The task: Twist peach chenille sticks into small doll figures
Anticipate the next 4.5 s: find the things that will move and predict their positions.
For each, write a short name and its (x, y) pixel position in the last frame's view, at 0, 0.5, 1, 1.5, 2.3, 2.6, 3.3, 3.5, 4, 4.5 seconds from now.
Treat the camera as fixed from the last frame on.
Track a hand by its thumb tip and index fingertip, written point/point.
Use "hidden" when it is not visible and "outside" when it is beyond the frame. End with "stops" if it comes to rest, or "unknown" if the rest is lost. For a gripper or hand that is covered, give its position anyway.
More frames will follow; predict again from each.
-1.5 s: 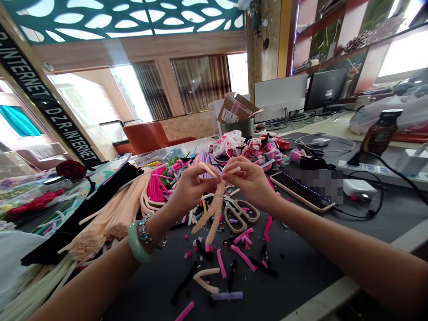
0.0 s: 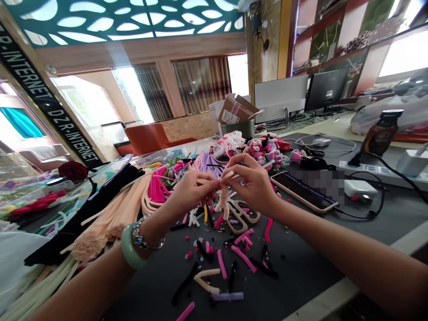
left hand: (225, 181)/(220, 193) (224, 184)/(222, 189) (222, 185)/(223, 189) (225, 187)/(225, 193) (224, 186)/(223, 193) (222, 186)/(223, 192) (221, 185)/(221, 189) (221, 185)/(220, 189) (204, 176)/(219, 183) (223, 186)/(225, 190)
right hand: (226, 177)/(223, 180) (223, 176)/(221, 166) (220, 175)/(224, 189) (221, 178)/(228, 189) (225, 177)/(222, 173) (224, 179)/(221, 179) (223, 186)/(219, 185) (223, 184)/(221, 187) (226, 180)/(224, 185) (227, 177)/(226, 179)

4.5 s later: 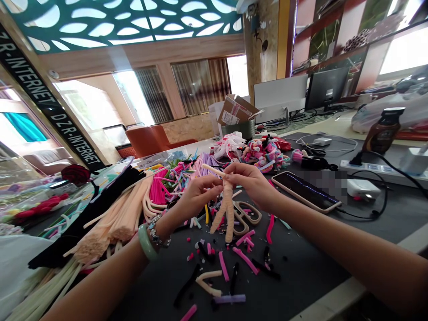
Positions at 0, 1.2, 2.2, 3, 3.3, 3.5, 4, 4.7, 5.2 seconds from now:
peach chenille doll figure: (227, 195) (223, 201) (215, 210) (220, 198) (224, 198) (227, 196) (227, 200) (225, 210) (226, 196)
left hand: (223, 187)/(226, 191) (216, 186)/(213, 187) (218, 187)/(212, 196) (225, 186)/(223, 196) (225, 184)/(227, 196) (225, 185)/(226, 191) (221, 184)/(220, 185) (217, 186)/(217, 189) (223, 186)/(224, 193)
right hand: (228, 178)/(226, 180) (219, 189)/(222, 194) (214, 204)/(215, 208) (221, 186)/(223, 188) (223, 182)/(224, 186) (227, 177)/(227, 182) (224, 182)/(223, 188) (218, 193)/(219, 197) (224, 178)/(224, 183)

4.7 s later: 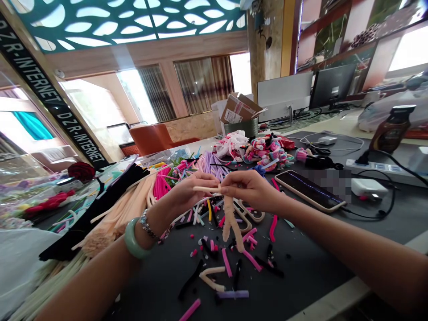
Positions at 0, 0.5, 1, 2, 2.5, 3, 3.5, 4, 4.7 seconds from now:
peach chenille doll figure: (229, 207) (230, 194) (231, 201) (234, 212) (233, 199) (232, 196) (233, 200) (234, 201) (231, 205)
left hand: (221, 184)/(221, 186) (226, 184)/(228, 190) (221, 188)/(218, 195) (221, 193)/(218, 198) (227, 181)/(228, 187) (230, 187)/(231, 192) (224, 189)/(220, 190) (220, 189)/(222, 184) (226, 185)/(222, 188)
right hand: (222, 191)/(222, 195) (228, 176)/(227, 181) (225, 184)/(227, 190) (222, 199)/(223, 204) (227, 179)/(226, 184) (229, 177)/(228, 183) (227, 180)/(228, 187) (227, 182)/(228, 188) (223, 186)/(227, 192)

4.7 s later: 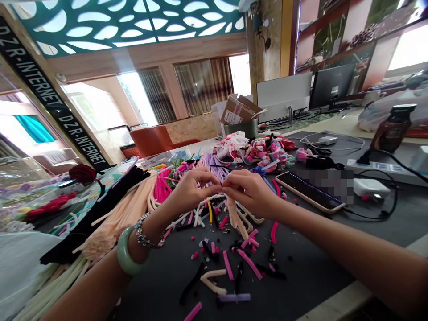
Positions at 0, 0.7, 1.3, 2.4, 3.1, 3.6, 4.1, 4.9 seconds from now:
peach chenille doll figure: (231, 207) (218, 199) (230, 205) (230, 201) (245, 175) (245, 183) (242, 188) (241, 188)
pale cream chenille stick: hidden hidden hidden hidden hidden (150, 173) (94, 134) (130, 182)
left hand: (226, 187)/(222, 190) (220, 197)/(223, 199) (206, 179)/(216, 172) (226, 183)/(221, 184) (161, 173)/(154, 165) (150, 175)/(145, 178) (93, 124)/(92, 127) (119, 188)/(129, 180)
right hand: (223, 188)/(227, 194) (228, 193)/(226, 199) (225, 184)/(227, 192) (225, 182)/(227, 189) (244, 154)/(242, 160) (236, 162)/(239, 174) (234, 165)/(237, 177) (231, 167)/(235, 178)

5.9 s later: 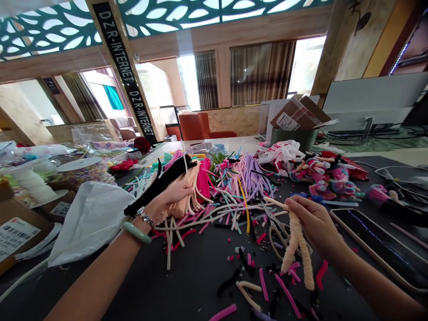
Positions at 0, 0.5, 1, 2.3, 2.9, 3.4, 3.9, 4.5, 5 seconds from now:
peach chenille doll figure: (295, 226) (283, 229) (248, 212) (269, 153) (217, 140) (223, 129) (226, 129) (228, 134) (238, 147)
long peach chenille stick: (191, 185) (198, 207) (239, 193) (320, 153) (386, 127) (290, 140) (288, 156) (292, 185) (315, 212)
left hand: (196, 190)/(195, 187) (198, 212)/(197, 221) (234, 203)/(233, 207) (284, 151)/(288, 151) (230, 139)/(239, 146) (240, 127)/(240, 130) (229, 125)/(247, 130) (261, 136)/(252, 145) (277, 157)/(266, 157)
right hand: (285, 200)/(289, 213) (275, 204)/(276, 214) (260, 201)/(252, 198) (292, 148)/(287, 139) (369, 127)/(359, 119) (298, 143)/(292, 175) (283, 155)/(279, 158) (273, 171)/(272, 173) (278, 161)/(272, 167)

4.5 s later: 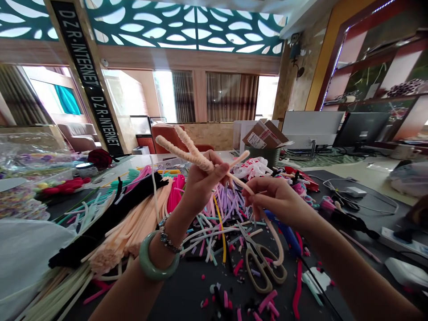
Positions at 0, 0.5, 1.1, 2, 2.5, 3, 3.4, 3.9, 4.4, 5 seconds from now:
peach chenille doll figure: (199, 160) (210, 174) (209, 172) (212, 172) (217, 177) (236, 197) (239, 200) (241, 203) (242, 210) (242, 204)
long peach chenille stick: (264, 215) (288, 248) (284, 248) (289, 247) (310, 252) (326, 251) (333, 254) stops
left hand: (232, 164)/(225, 172) (248, 186)/(238, 185) (240, 179)/(239, 183) (239, 186)/(235, 178) (246, 198)/(241, 187) (254, 221)/(259, 212) (263, 220)/(262, 215) (253, 201)/(254, 181) (221, 174)/(225, 157) (262, 206)/(258, 180)
right hand: (246, 198)/(245, 199) (250, 190)/(244, 195) (248, 190)/(241, 192) (247, 196)/(245, 190) (251, 196)/(247, 194) (260, 209)/(263, 217) (261, 223)/(263, 228) (259, 208)/(262, 216) (261, 202)/(262, 211) (264, 201)/(264, 207)

